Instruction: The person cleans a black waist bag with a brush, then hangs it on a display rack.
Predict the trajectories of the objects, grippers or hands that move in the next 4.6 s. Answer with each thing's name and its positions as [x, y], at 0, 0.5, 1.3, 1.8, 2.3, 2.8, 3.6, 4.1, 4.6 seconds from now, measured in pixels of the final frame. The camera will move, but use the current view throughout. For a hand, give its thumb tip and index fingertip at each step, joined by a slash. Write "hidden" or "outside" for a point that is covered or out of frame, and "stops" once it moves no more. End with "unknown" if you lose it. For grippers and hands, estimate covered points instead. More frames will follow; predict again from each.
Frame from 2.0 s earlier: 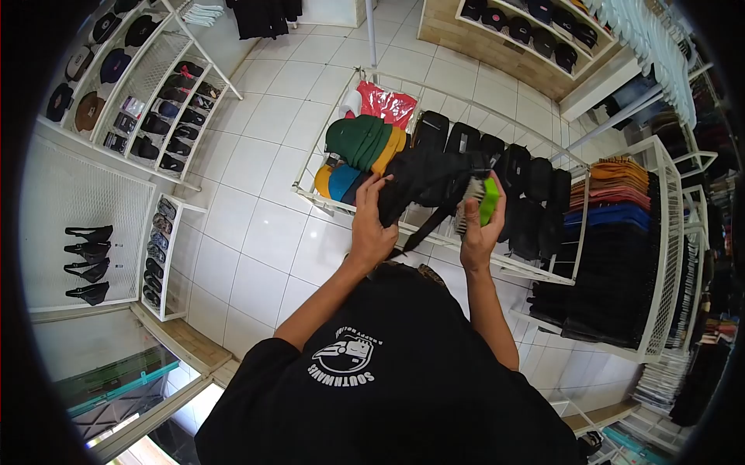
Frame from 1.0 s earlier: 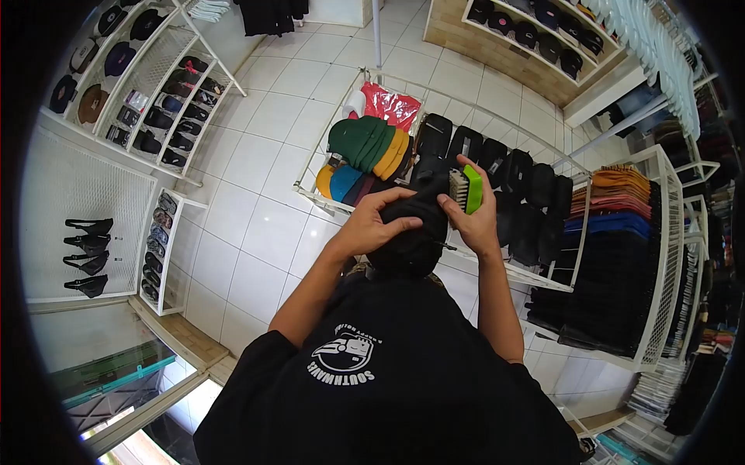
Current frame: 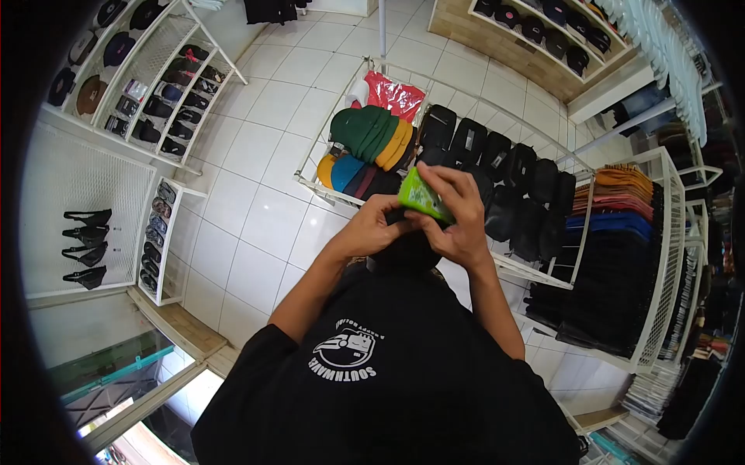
black waist bag: [407, 242] [393, 211] [369, 181] [381, 200] [381, 201] [393, 196] [416, 208] [403, 245] [409, 232]
green cleaning brush: [424, 196] [444, 215] [456, 214] [471, 210] [461, 214] [483, 194] [476, 201] [422, 206] [449, 192]
left hand: [417, 225]/[424, 209] [380, 204]/[386, 181] [343, 174]/[344, 155] [327, 175]/[334, 157] [332, 171]/[330, 153] [355, 171]/[334, 149] [417, 216]/[417, 195] [422, 223]/[425, 205] [416, 230]/[417, 208]
right hand: [417, 211]/[427, 166] [435, 232]/[441, 193] [442, 226]/[450, 195] [450, 229]/[456, 186] [438, 229]/[440, 200] [454, 195]/[472, 171] [449, 217]/[458, 182] [419, 229]/[415, 183] [442, 210]/[442, 169]

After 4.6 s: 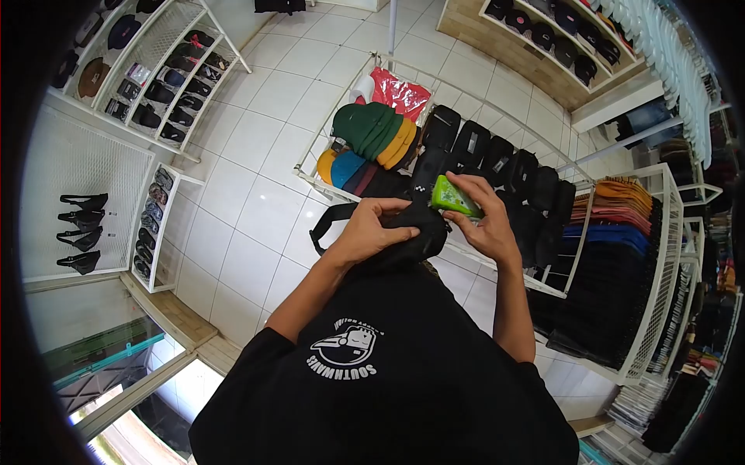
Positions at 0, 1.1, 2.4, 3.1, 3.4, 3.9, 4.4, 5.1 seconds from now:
black waist bag: [410, 236] [398, 229] [419, 198] [409, 208] [413, 208] [412, 218] [414, 179] [382, 159]
green cleaning brush: [453, 199] [460, 200] [453, 180] [448, 153] [459, 140] [433, 168] [405, 202] [405, 233]
left hand: [417, 235]/[419, 212] [394, 226]/[397, 199] [434, 249]/[414, 165] [386, 205]/[403, 188] [378, 209]/[402, 198] [387, 178]/[416, 181] [379, 153]/[412, 160] [335, 134]/[373, 131]
right hand: [445, 216]/[448, 175] [450, 221]/[457, 180] [419, 193]/[429, 173] [439, 164]/[459, 129] [449, 152]/[469, 118] [424, 189]/[435, 141] [411, 219]/[406, 179] [413, 245]/[409, 214]

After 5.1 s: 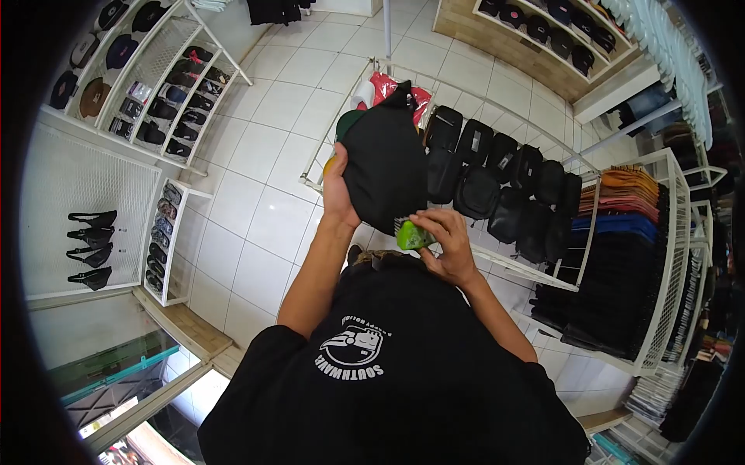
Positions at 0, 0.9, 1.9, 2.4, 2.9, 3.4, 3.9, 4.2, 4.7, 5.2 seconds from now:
black waist bag: [385, 163] [400, 196] [414, 201] [414, 183] [407, 185] [382, 165] [363, 144] [361, 145] [365, 125] [321, 109]
green cleaning brush: [412, 235] [442, 202] [449, 160] [409, 212] [410, 207] [474, 188] [407, 219] [429, 201] [430, 190] [397, 219]
left hand: [337, 141]/[374, 136] [365, 162]/[400, 163] [382, 165]/[415, 165] [383, 164]/[415, 169] [378, 163]/[409, 166] [379, 173]/[379, 153] [338, 146]/[348, 128] [320, 139]/[350, 129] [361, 144]/[364, 132] [320, 137]/[320, 121]
right hand: [421, 246]/[415, 216] [439, 221]/[442, 180] [430, 183]/[454, 145] [416, 217]/[430, 177] [413, 225]/[413, 189] [461, 197]/[488, 169] [404, 237]/[408, 195] [422, 223]/[430, 174] [421, 200]/[432, 166] [378, 230]/[394, 198]

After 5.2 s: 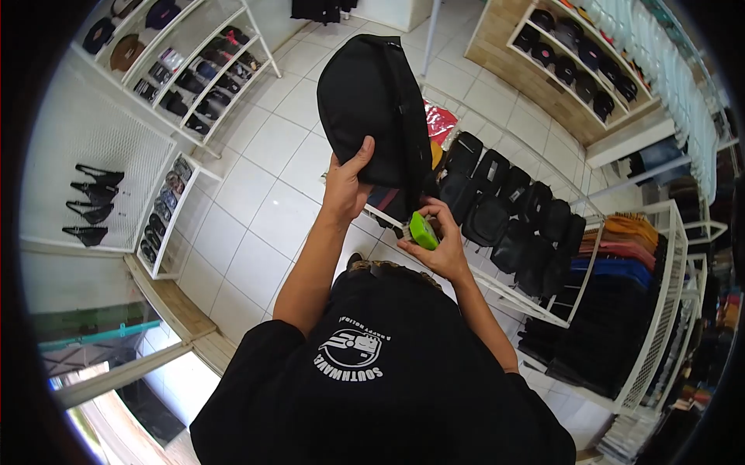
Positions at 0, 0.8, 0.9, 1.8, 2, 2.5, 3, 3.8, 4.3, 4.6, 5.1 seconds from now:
black waist bag: [372, 113] [302, 170] [316, 182] [330, 203] [332, 200] [321, 152] [328, 168] [341, 207] [384, 190] [403, 153] [393, 152]
green cleaning brush: [421, 231] [347, 130] [354, 102] [322, 193] [365, 169] [365, 189] [319, 221] [347, 170] [410, 142] [441, 116] [417, 123]
left hand: [369, 139]/[368, 125] [306, 174]/[311, 169] [313, 181]/[322, 180] [324, 192]/[336, 186] [325, 194]/[337, 188] [308, 163]/[317, 161] [306, 159]/[320, 166] [328, 170]/[350, 182] [368, 159]/[382, 174] [388, 139]/[390, 152] [381, 147]/[380, 159]
right hand: [401, 239]/[421, 211] [326, 121]/[328, 109] [332, 83]/[336, 90] [325, 216]/[324, 179] [355, 187]/[366, 155] [358, 200]/[379, 171] [328, 238]/[321, 206] [341, 184]/[357, 151] [400, 154]/[414, 132] [435, 121]/[446, 111] [413, 129]/[420, 116]

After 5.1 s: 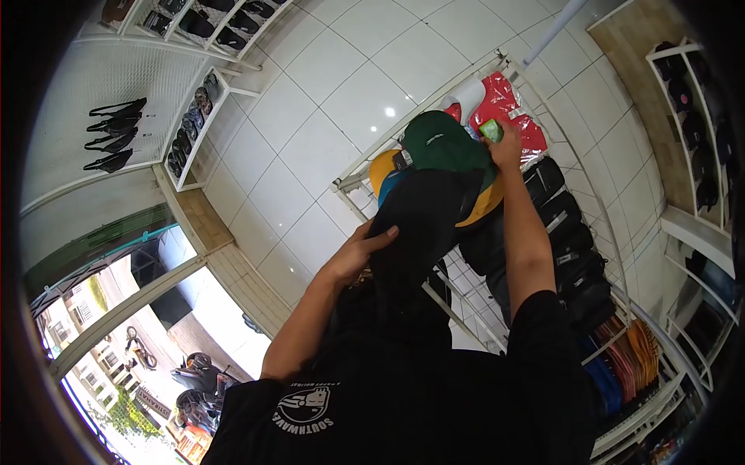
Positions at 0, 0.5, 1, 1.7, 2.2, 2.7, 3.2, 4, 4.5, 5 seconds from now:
black waist bag: [417, 223] [392, 235] [208, 214] [139, 168] [118, 124] [115, 108] [106, 120] [99, 124] [109, 114] [109, 113]
green cleaning brush: [491, 131] [469, 156] hidden hidden hidden hidden hidden hidden hidden hidden
left hand: [395, 225]/[399, 216] [362, 272]/[374, 226] [201, 236]/[184, 211] [140, 177]/[138, 166] [116, 132]/[109, 123] [116, 109]/[115, 104] [119, 92]/[117, 88] [100, 110]/[99, 106] [112, 95]/[111, 94] [126, 86]/[127, 79]
right hand: [483, 136]/[500, 119] [450, 197]/[444, 187] [219, 216]/[243, 166] [136, 154]/[145, 142] [114, 124]/[117, 117] [111, 91]/[109, 86] [92, 104]/[91, 102] [95, 109]/[94, 93] [102, 94]/[99, 83] [77, 104]/[78, 98]

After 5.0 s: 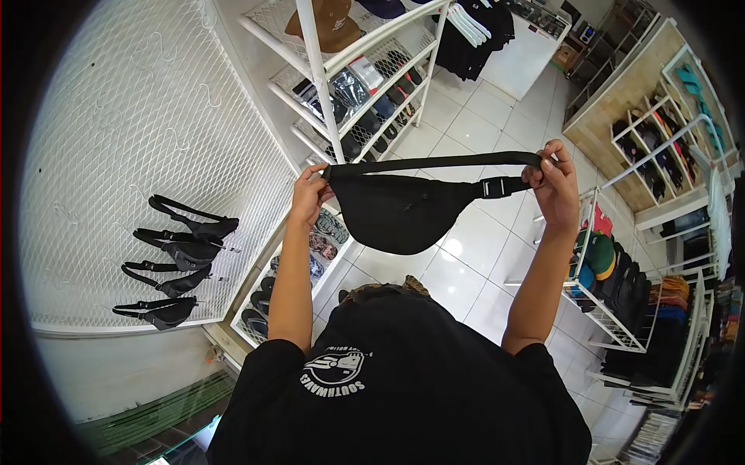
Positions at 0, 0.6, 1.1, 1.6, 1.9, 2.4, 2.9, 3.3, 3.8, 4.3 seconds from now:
black waist bag: [399, 213] [426, 227] [409, 228] [317, 221] [258, 220] [217, 225] [219, 209] [221, 215] [236, 204] [235, 193]
left hand: [326, 178]/[328, 167] [383, 204]/[358, 175] [407, 215]/[400, 210] [324, 227]/[314, 221] [271, 224]/[263, 217] [228, 233]/[221, 226] [224, 214]/[219, 207] [229, 222]/[225, 215] [221, 216]/[213, 209] [211, 227]/[202, 217]
right hand: [546, 161]/[546, 152] [423, 138]/[422, 128] [406, 108]/[405, 101] [264, 151]/[267, 140] [205, 159]/[209, 151] [186, 150]/[189, 139] [189, 131]/[189, 123] [189, 160]/[191, 145] [242, 200]/[242, 188] [242, 185]/[241, 176]

